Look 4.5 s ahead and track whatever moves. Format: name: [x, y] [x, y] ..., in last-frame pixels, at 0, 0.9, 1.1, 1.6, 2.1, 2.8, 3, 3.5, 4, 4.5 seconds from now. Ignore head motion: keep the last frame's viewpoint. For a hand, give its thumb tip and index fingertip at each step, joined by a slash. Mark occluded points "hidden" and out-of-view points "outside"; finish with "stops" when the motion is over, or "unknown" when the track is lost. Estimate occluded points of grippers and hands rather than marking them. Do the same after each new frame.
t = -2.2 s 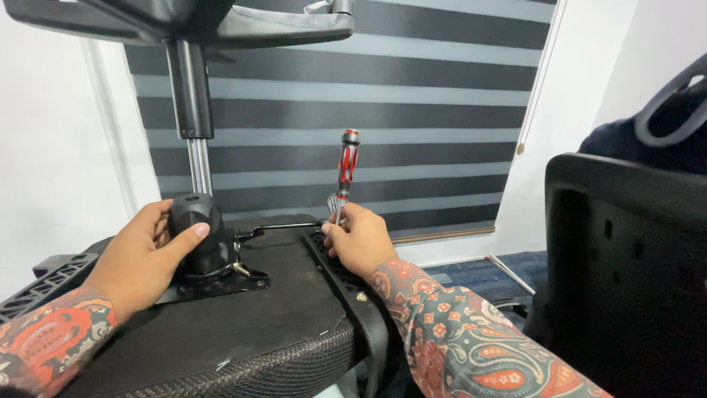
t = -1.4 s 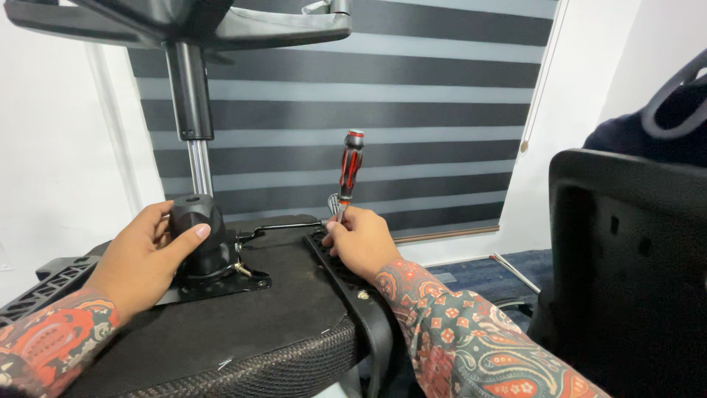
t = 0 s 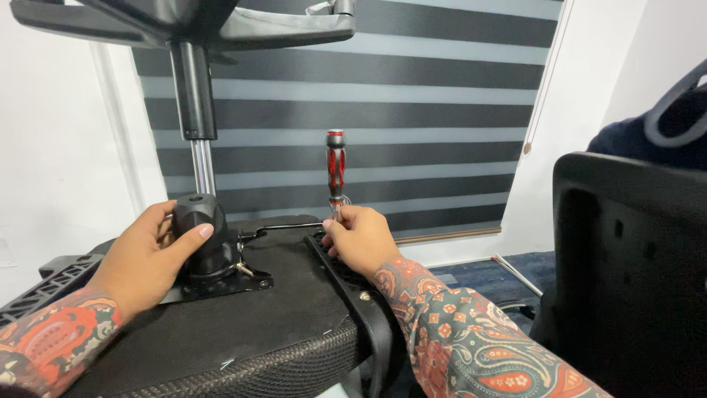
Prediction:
red and black screwdriver: [336, 191] [337, 190] [338, 191] [342, 189] [344, 189] [334, 190] [332, 190] [319, 194] [328, 189] [328, 191]
right hand: [326, 222]/[330, 234] [327, 224]/[333, 233] [325, 227]/[339, 232] [330, 223]/[339, 231] [331, 220]/[331, 228] [319, 222]/[322, 217] [324, 218]/[320, 226] [311, 228]/[329, 235] [314, 225]/[323, 230] [317, 227]/[332, 236]

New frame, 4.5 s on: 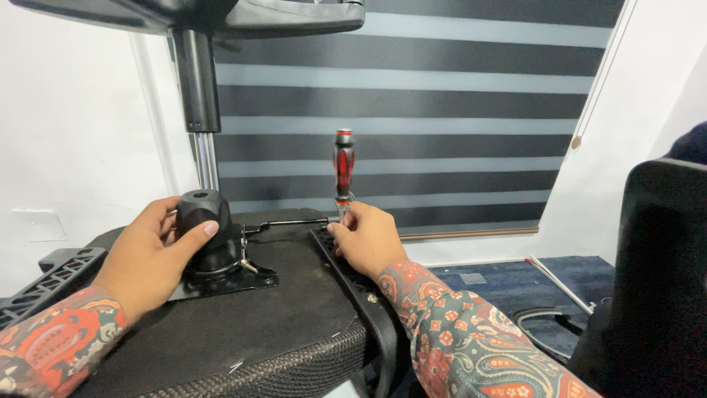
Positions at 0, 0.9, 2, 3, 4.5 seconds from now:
right hand: [331, 226]/[347, 236] [329, 222]/[346, 236] [334, 225]/[341, 228] [334, 228]/[339, 235] [333, 226]/[338, 211]

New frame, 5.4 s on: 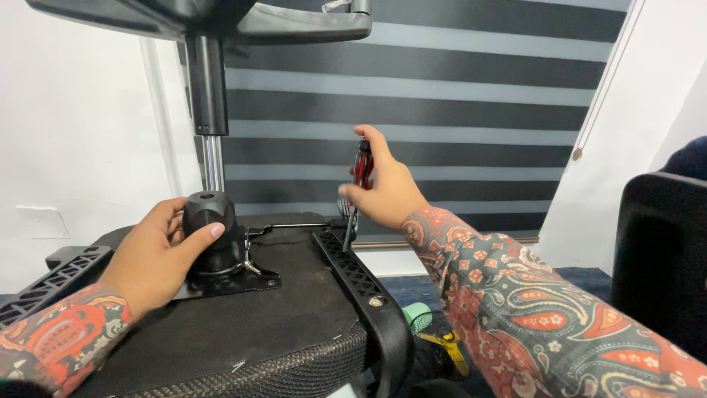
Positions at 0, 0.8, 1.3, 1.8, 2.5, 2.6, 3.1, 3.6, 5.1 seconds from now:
red and black screwdriver: [358, 192] [348, 192] [346, 189] [346, 189] [347, 192] [351, 190] [330, 198] [319, 234] [322, 228]
left hand: [214, 230]/[200, 209] [211, 232]/[194, 211] [211, 230]/[198, 208] [214, 230]/[197, 209] [213, 232]/[196, 212] [216, 229]/[194, 210] [224, 234]/[192, 176] [262, 295]/[254, 282] [261, 282]/[257, 264]
right hand: [346, 193]/[359, 133] [335, 165]/[348, 147] [340, 172]/[346, 148] [333, 176]/[351, 150] [329, 158]/[352, 154] [338, 159]/[361, 159] [360, 166]/[359, 186] [350, 203]/[347, 222] [352, 194]/[350, 218]

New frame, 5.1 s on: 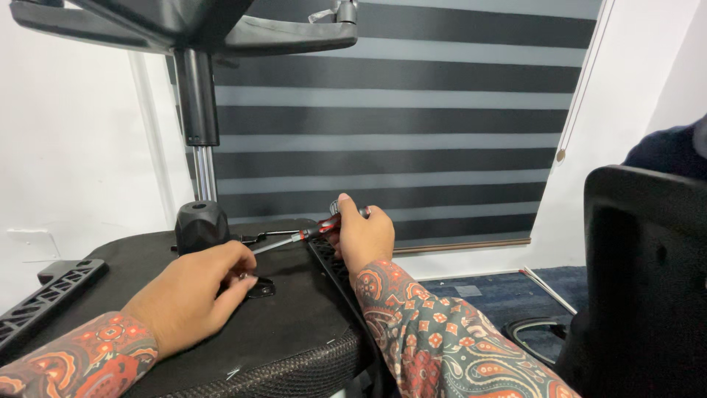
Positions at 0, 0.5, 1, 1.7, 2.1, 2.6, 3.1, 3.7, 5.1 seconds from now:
red and black screwdriver: [314, 230] [329, 225] [327, 226] [323, 230] [321, 230] [309, 210] [290, 207] [284, 207] [265, 210]
small metal screw: [242, 275] [237, 271] [243, 273] [261, 282] [263, 283] [267, 280] stops
left hand: [254, 285]/[249, 268] [250, 279]/[249, 269] [255, 280]/[243, 269] [264, 285]/[257, 278] [266, 287]/[262, 276] [267, 284]/[264, 272] [269, 283]/[264, 268] [269, 282]/[266, 268] [269, 281]/[264, 273]
right hand: [343, 195]/[342, 219] [366, 192]/[359, 216] [362, 192]/[353, 218] [360, 193]/[351, 219] [359, 192]/[350, 221] [318, 152]/[333, 178] [284, 148]/[302, 171] [275, 147]/[296, 170] [251, 179]/[265, 181]

